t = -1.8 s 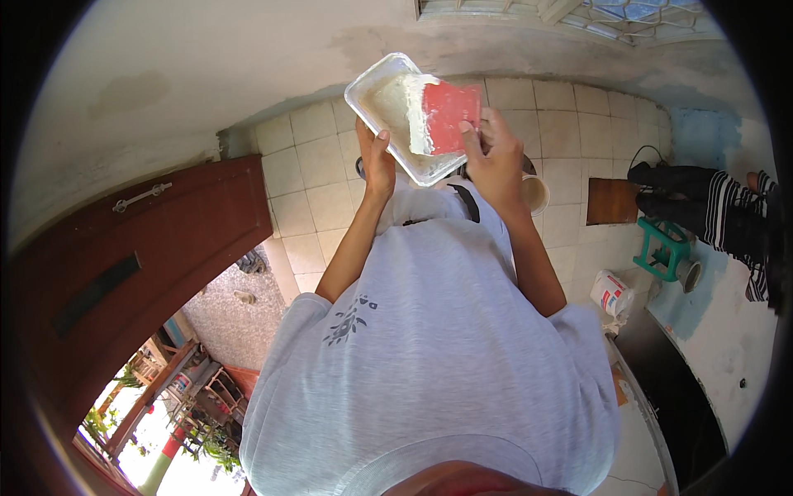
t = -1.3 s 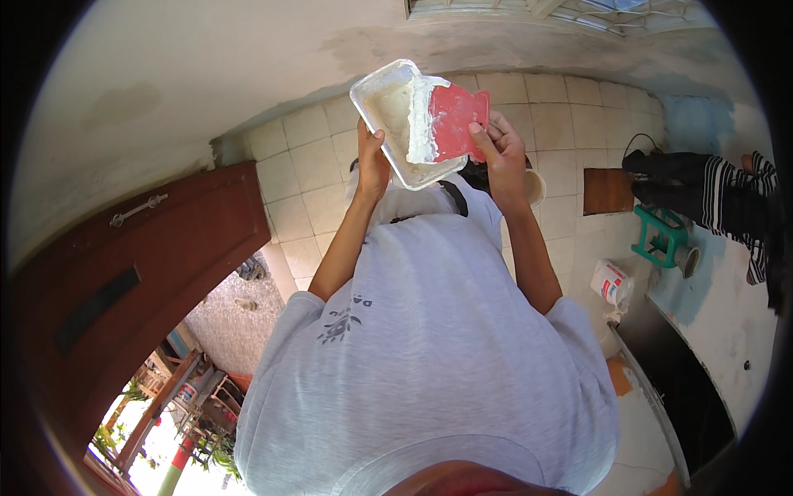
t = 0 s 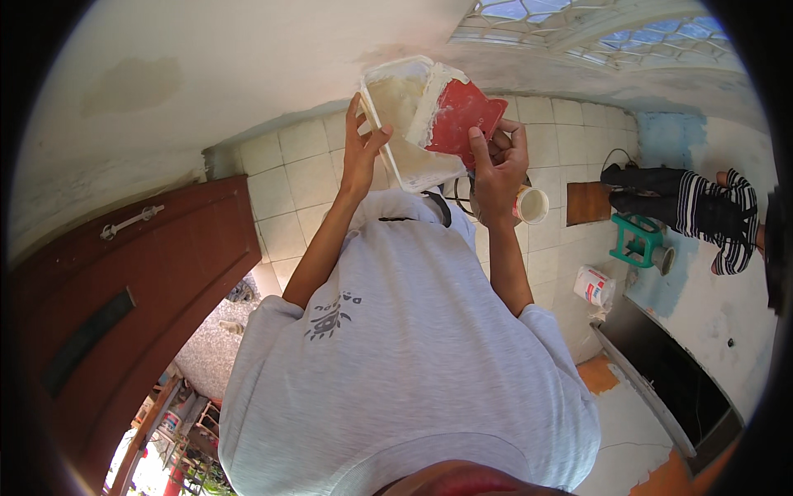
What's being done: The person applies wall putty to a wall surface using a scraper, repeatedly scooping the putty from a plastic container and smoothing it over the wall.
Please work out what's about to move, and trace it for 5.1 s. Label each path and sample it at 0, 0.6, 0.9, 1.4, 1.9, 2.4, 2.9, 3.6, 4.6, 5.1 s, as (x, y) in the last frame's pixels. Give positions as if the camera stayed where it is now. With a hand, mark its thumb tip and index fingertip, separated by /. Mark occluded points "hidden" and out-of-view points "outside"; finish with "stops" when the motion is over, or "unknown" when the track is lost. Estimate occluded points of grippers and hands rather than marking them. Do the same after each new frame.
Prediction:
clear plastic putty container: (411, 124) (399, 114) (394, 115) (388, 114) (370, 112) (372, 117) (371, 121) (375, 130) (373, 140) (377, 145)
red putty scraper: (456, 117) (433, 111) (426, 110) (422, 110) (407, 111) (399, 103) (397, 102) (400, 105) (407, 88) (423, 59)
left hand: (389, 125)/(356, 99) (386, 119)/(347, 93) (387, 120)/(343, 91) (364, 115)/(337, 90) (346, 118)/(331, 95) (346, 118)/(330, 94) (345, 120)/(329, 98) (352, 128)/(336, 96) (353, 146)/(334, 98) (354, 155)/(340, 102)
right hand: (477, 130)/(487, 123) (447, 119)/(457, 110) (440, 118)/(454, 102) (458, 119)/(445, 105) (437, 118)/(435, 102) (425, 101)/(424, 102) (422, 96)/(421, 89) (420, 82)/(418, 81) (428, 71)/(428, 75) (448, 48)/(448, 53)

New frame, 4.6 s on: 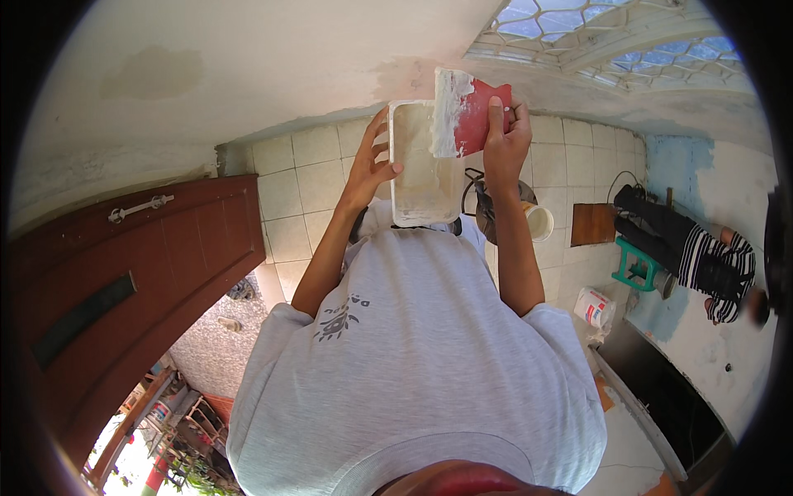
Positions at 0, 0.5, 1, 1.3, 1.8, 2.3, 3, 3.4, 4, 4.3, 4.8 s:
clear plastic putty container: (425, 164) (429, 170) (411, 148) (403, 133) (403, 134) (406, 133) (414, 130) (423, 143) (426, 141) (423, 132) (417, 123)
red putty scraper: (470, 114) (489, 85) (499, 93) (452, 146) (449, 159) (450, 143) (455, 110) (448, 101) (449, 101) (463, 111) (405, 126)
left hand: (405, 168)/(383, 110) (405, 179)/(389, 116) (386, 150)/(369, 115) (378, 134)/(367, 108) (381, 135)/(369, 109) (386, 132)/(364, 114) (402, 134)/(363, 108) (422, 141)/(377, 105) (426, 143)/(382, 103) (408, 133)/(374, 105) (401, 150)/(368, 105)
right hand: (497, 100)/(492, 103) (519, 80)/(515, 83) (525, 103)/(531, 94) (473, 161)/(478, 150) (477, 173)/(472, 164) (482, 158)/(475, 142) (469, 125)/(474, 112) (456, 118)/(460, 109) (460, 122)/(465, 112) (478, 128)/(481, 115) (410, 141)/(404, 122)

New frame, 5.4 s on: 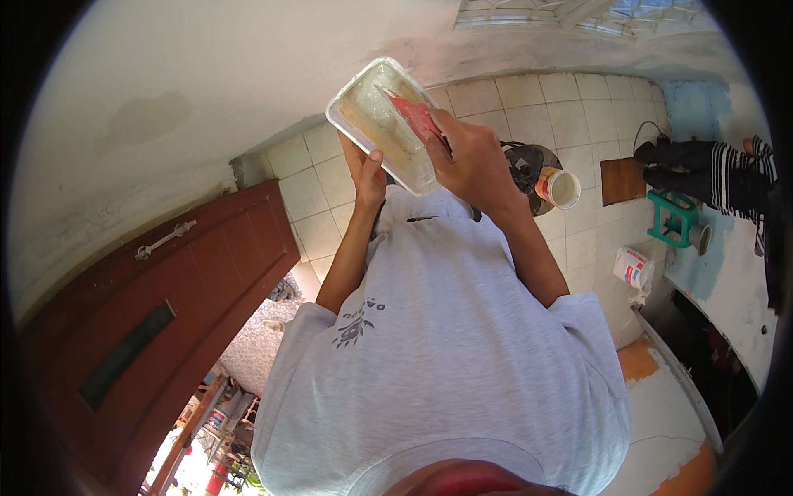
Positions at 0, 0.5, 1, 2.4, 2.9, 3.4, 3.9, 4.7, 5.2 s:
clear plastic putty container: (388, 125) (394, 122) (408, 120) (398, 126) (385, 126) (393, 170) (437, 176) (408, 182) (402, 180)
red putty scraper: (414, 117) (403, 118) (399, 117) (399, 129) (455, 115) (484, 127) (474, 42) (475, 53) (480, 67)
left hand: (378, 152)/(351, 111) (386, 155)/(354, 113) (393, 152)/(360, 108) (389, 151)/(350, 111) (366, 138)/(350, 116) (372, 170)/(377, 161) (421, 174)/(420, 174) (394, 182)/(394, 180) (387, 182)/(389, 179)
right hand: (430, 137)/(429, 120) (410, 140)/(422, 123) (408, 138)/(418, 122) (410, 140)/(416, 110) (479, 124)/(478, 106) (495, 130)/(490, 127) (483, 35)/(479, 36) (475, 55)/(475, 53) (479, 66)/(479, 64)

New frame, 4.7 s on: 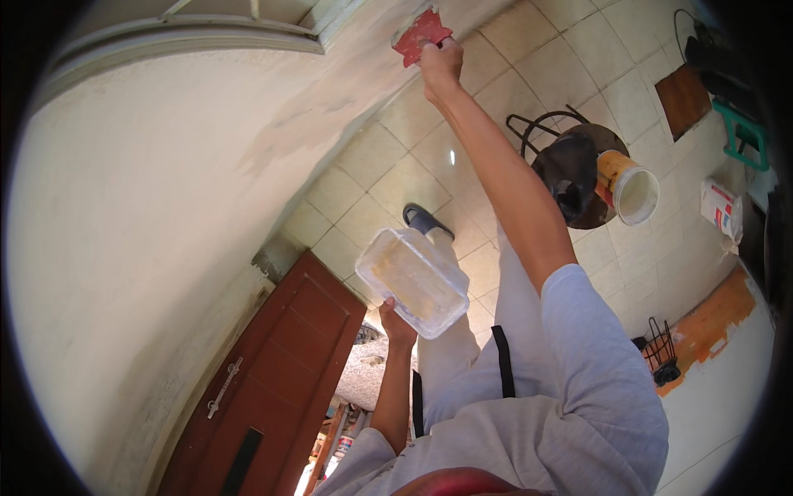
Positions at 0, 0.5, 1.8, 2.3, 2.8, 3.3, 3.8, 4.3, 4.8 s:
clear plastic putty container: (413, 281) (403, 283) (399, 276) (401, 275) (403, 276) (401, 277) (398, 281) stops
red putty scraper: (420, 36) (437, 59) (419, 19) (431, 30) (431, 53) (468, 30) (381, 88) (441, 14) (362, 74)
right hand: (421, 40)/(421, 35) (433, 59)/(434, 54) outside/(420, 1) (429, 34)/(427, 33) (435, 40)/(429, 44) (472, 30)/(466, 32) (390, 93)/(389, 94) (472, 5)/(461, 7) (362, 82)/(363, 77)

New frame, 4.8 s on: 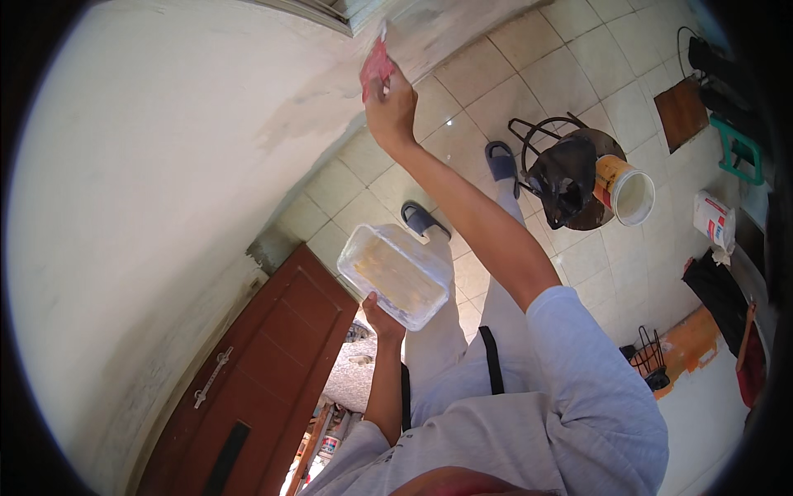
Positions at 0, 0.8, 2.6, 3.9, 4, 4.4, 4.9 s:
clear plastic putty container: (395, 275) (395, 273) (399, 272) (399, 268) (399, 267) (401, 265) (404, 257)
red putty scraper: (375, 64) (441, 35) (437, 36) (372, 61) (357, 74) (455, 27) (475, 34)
left hand: (372, 295)/(377, 272) (372, 293)/(380, 271) (378, 289)/(383, 267) (375, 284)/(383, 265) (374, 283)/(382, 264) (378, 282)/(383, 261) (382, 274)/(386, 254)
right hand: (376, 72)/(376, 69) (444, 35)/(445, 38) (435, 35)/(436, 31) (368, 57)/(369, 54) (356, 82)/(357, 81) (460, 17)/(447, 17) (478, 34)/(473, 29)

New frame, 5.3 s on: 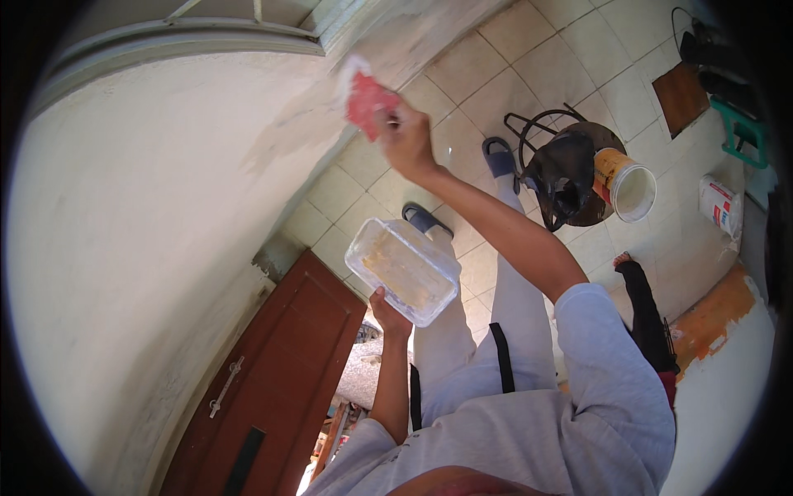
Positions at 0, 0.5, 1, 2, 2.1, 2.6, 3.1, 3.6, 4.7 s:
clear plastic putty container: (403, 270) (398, 283) (396, 284) (399, 280) (400, 279) (381, 284) (393, 282) (389, 271) (409, 252)
red putty scraper: (368, 99) (359, 77) (467, 40) (419, 55) (377, 63) (392, 105) (422, 49) (395, 157) (447, 127)
left hand: (380, 289)/(386, 267) (376, 302)/(383, 279) (374, 304)/(380, 280) (377, 299)/(386, 278) (378, 299)/(387, 278) (359, 304)/(368, 282) (371, 301)/(380, 280) (365, 293)/(373, 267) (391, 281)/(377, 251)
right hand: (378, 99)/(376, 102) (353, 78)/(358, 61) (472, 37)/(468, 38) (426, 50)/(425, 60) (374, 56)/(374, 66) (406, 95)/(395, 96) (448, 51)/(444, 51) (433, 165)/(417, 153) (471, 137)/(465, 99)

